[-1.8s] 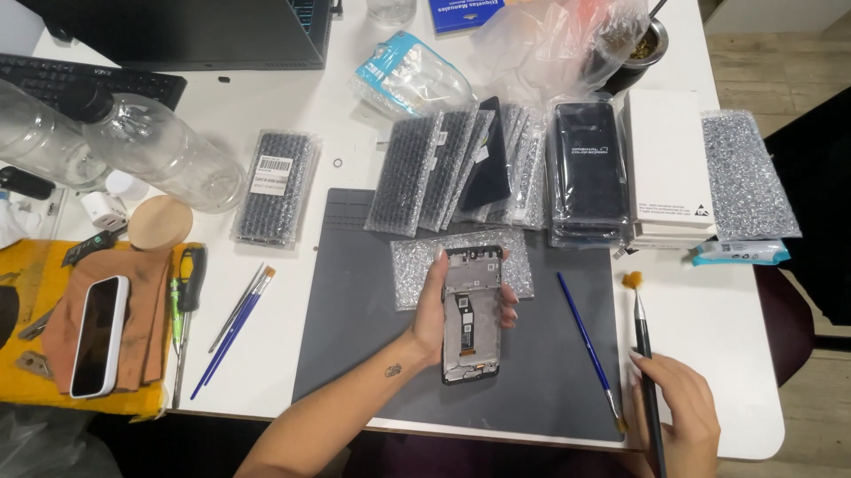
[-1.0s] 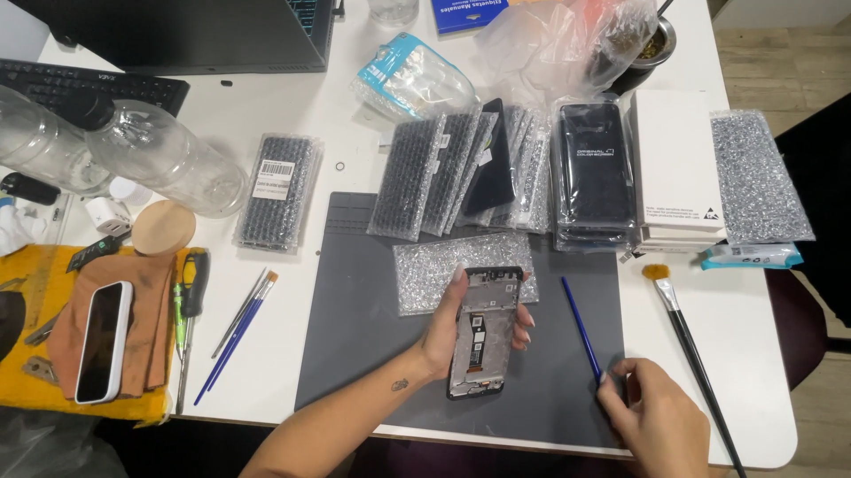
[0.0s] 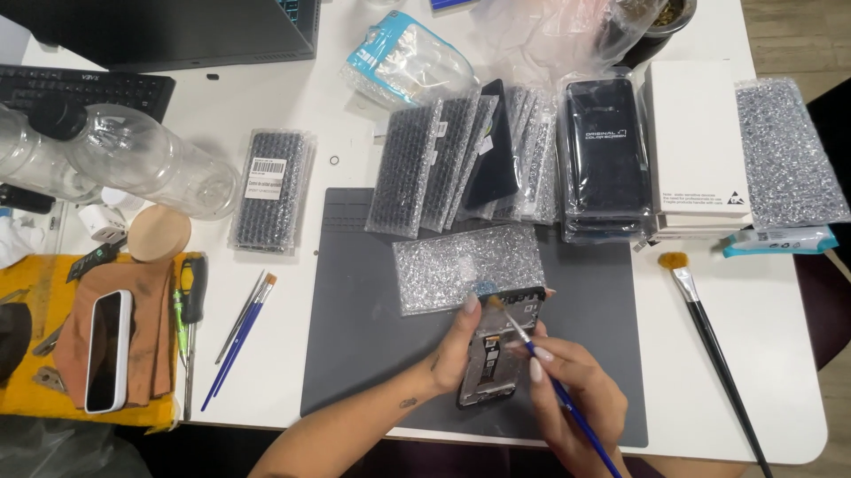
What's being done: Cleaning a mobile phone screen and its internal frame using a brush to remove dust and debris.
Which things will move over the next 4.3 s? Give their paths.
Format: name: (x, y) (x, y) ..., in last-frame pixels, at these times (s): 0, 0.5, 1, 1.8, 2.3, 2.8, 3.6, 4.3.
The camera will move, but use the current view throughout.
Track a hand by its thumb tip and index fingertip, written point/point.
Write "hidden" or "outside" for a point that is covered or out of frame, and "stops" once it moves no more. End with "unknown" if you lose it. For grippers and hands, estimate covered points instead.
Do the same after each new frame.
phone screen with internal frame: (500, 348) (502, 351) (501, 348) (490, 330) (489, 322) (487, 326) (495, 338) (522, 389)
thin blue-handled brush: (561, 392) (573, 396) (577, 402) (594, 436) (558, 449) (541, 456) (538, 467) (658, 474)
left hand: (468, 296)/(542, 309) (473, 300)/(548, 297) (472, 299)/(542, 318) (451, 272)/(531, 274) (451, 270)/(524, 269) (450, 278)/(524, 267) (459, 309)/(532, 286) (509, 449)/(557, 347)
right hand: (532, 375)/(533, 369) (543, 372)/(548, 376) (552, 374)/(555, 376) (572, 408)/(572, 424) (532, 424)/(529, 439) (514, 432)/(513, 450) (515, 448)/(516, 466) (639, 462)/(630, 434)

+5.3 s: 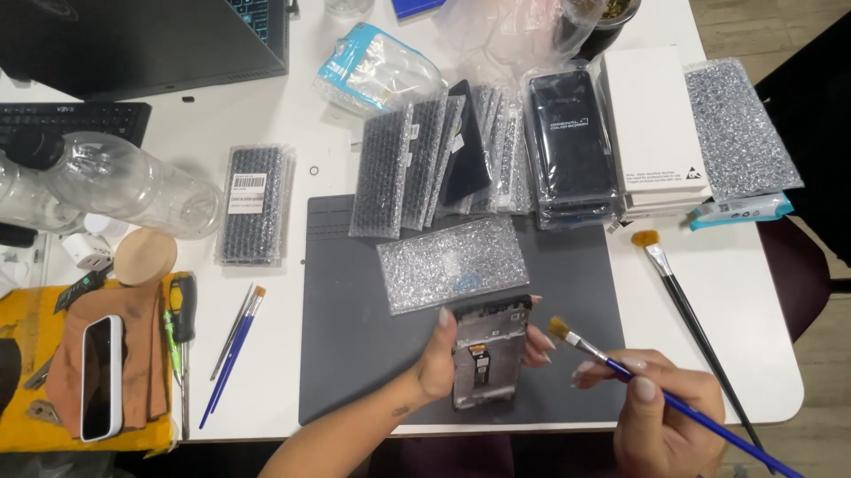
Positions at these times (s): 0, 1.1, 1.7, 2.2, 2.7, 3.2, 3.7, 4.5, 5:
phone screen with internal frame: (489, 352) (476, 367) (473, 345) (464, 320) (456, 313) (457, 324) (458, 329) (462, 333) (472, 344)
thin blue-handled brush: (672, 400) (683, 411) (600, 462) (505, 475) (505, 465) (531, 432) (531, 431) (526, 428) (577, 412)
left hand: (446, 311)/(537, 301) (462, 276)/(544, 321) (452, 261)/(528, 285) (419, 252)/(488, 254) (405, 255)/(470, 249) (434, 278)/(480, 253) (439, 280)/(485, 257) (449, 292)/(493, 262) (463, 347)/(522, 278)
right hand: (640, 376)/(633, 362) (603, 370)/(597, 366) (547, 444)/(542, 445) outside (482, 462)/(480, 452) (507, 428)/(502, 413) (499, 421)/(498, 410) (492, 409)/(498, 410) (542, 390)/(533, 385)

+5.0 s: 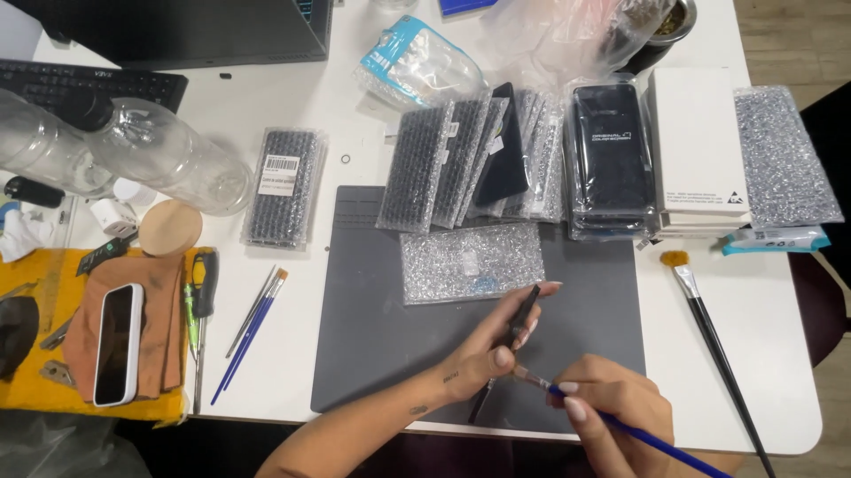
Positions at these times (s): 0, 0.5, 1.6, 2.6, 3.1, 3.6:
phone screen with internal frame: (507, 348) (527, 365) (547, 378) (501, 354) (501, 351) (515, 353)
thin blue-handled brush: (618, 425) (671, 449) (753, 456) (683, 353) stops
left hand: (505, 350)/(557, 286) (530, 388)/(578, 310) (546, 429)/(598, 346) (473, 279)/(565, 295) (480, 278)/(565, 292) (522, 317)/(569, 290)
right hand: (581, 399)/(570, 394) (628, 417)/(613, 409) (664, 388)/(653, 413) unknown

